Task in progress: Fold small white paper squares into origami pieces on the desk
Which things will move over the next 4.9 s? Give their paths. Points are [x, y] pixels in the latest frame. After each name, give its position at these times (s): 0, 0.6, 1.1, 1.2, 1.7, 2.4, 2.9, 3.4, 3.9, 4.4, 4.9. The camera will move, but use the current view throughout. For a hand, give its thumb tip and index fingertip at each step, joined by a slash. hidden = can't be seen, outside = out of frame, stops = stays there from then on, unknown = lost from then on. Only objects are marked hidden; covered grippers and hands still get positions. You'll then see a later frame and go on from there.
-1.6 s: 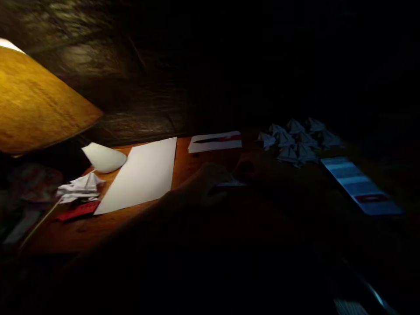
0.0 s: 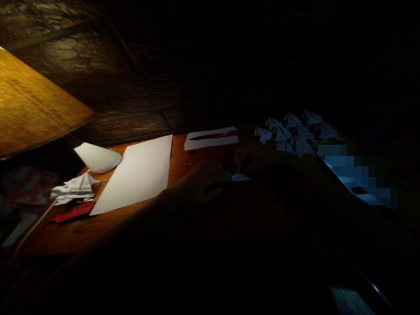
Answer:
right hand: [242, 170]/[238, 174] [236, 169]/[234, 171] [235, 170]/[234, 171] [236, 170]/[234, 170] [236, 168]/[234, 170] [236, 169]/[234, 170] [234, 171]/[233, 168] [233, 170]/[230, 168] [232, 168]/[230, 163] stops

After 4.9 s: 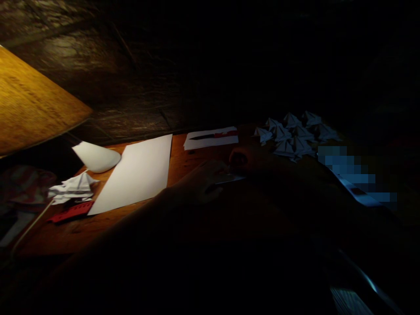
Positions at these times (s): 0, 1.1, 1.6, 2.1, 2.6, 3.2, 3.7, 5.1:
left hand: [221, 189]/[237, 179] [221, 189]/[239, 178] [220, 188]/[234, 178] [218, 180]/[227, 177] [217, 185]/[228, 177] [221, 192]/[236, 181] [222, 194]/[234, 181] [222, 195]/[233, 183]

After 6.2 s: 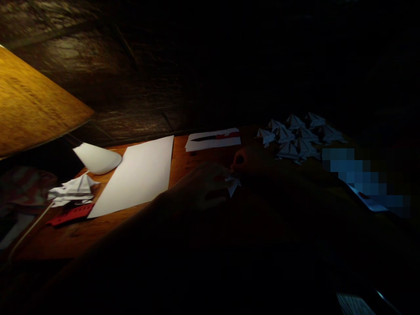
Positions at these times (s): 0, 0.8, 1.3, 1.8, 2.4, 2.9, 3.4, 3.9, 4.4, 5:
right hand: [231, 167]/[234, 169] [232, 167]/[234, 167] [231, 169]/[233, 166] [232, 171]/[235, 161] [234, 166]/[233, 159] [233, 171]/[232, 160] [240, 166]/[233, 167] [241, 175]/[240, 176] [244, 176]/[239, 179] [243, 176]/[233, 176]

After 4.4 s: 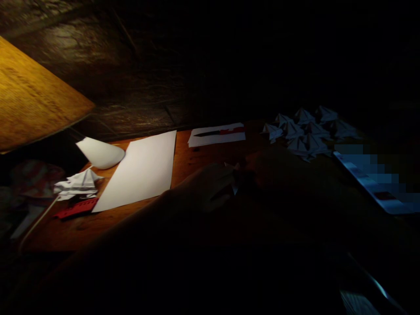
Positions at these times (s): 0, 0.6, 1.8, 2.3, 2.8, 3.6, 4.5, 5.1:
small folded white paper: [234, 179] [234, 180] [235, 182] [235, 182] [235, 183] [232, 179] [229, 172] [231, 176]
left hand: [228, 196]/[237, 183] [228, 196]/[237, 184] [227, 193]/[237, 184] [227, 191]/[237, 183] [225, 190]/[238, 184] [228, 180]/[232, 175] [212, 174]/[227, 164] [213, 185]/[236, 179]
right hand: [249, 174]/[243, 176] [247, 174]/[237, 174] [238, 175]/[235, 172] [240, 177]/[235, 172] [240, 178]/[235, 174] [242, 172]/[241, 170] [242, 165]/[237, 167] [253, 172]/[237, 180]

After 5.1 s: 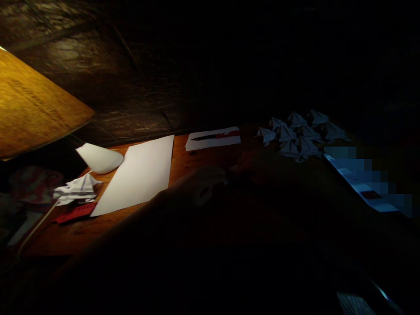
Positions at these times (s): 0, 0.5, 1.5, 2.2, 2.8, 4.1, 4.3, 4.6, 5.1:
small folded white paper: [227, 178] [222, 177] [235, 187] [222, 173] [222, 170] [223, 173] [224, 172] [227, 172] [228, 167]
left hand: [210, 187]/[231, 180] [215, 178]/[223, 160] [225, 187]/[242, 184] [221, 180]/[224, 159] [216, 171]/[224, 158] [217, 175]/[226, 170] [219, 175]/[227, 172] [223, 182]/[230, 180] [226, 181]/[228, 180]
right hand: [248, 174]/[233, 182] [236, 176]/[233, 173] [241, 160]/[241, 158] [219, 199]/[221, 161] [225, 168]/[222, 157] [235, 176]/[234, 176] [235, 178]/[231, 176] [238, 180]/[233, 181] [238, 176]/[233, 176]

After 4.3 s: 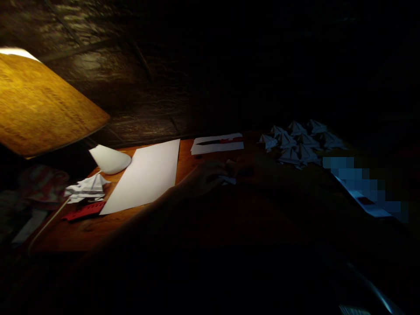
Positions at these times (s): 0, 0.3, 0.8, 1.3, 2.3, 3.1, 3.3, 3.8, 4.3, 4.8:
small folded white paper: [228, 176] [230, 176] [232, 171] [231, 173] [230, 174] [230, 174] [230, 173] [232, 167] stops
left hand: [223, 178]/[231, 176] [227, 185]/[233, 184] [230, 184]/[232, 183] [230, 180]/[231, 181] [221, 181]/[227, 183] [219, 184]/[233, 185] [217, 185]/[235, 185] [216, 186]/[233, 188] [216, 187]/[233, 188] [215, 188]/[230, 189]
right hand: [239, 181]/[235, 179] [241, 183]/[237, 184] [241, 180]/[236, 180] [239, 178]/[240, 177] [235, 177]/[238, 175] [239, 174]/[237, 169] [239, 175]/[237, 171] [251, 185]/[241, 189] unknown

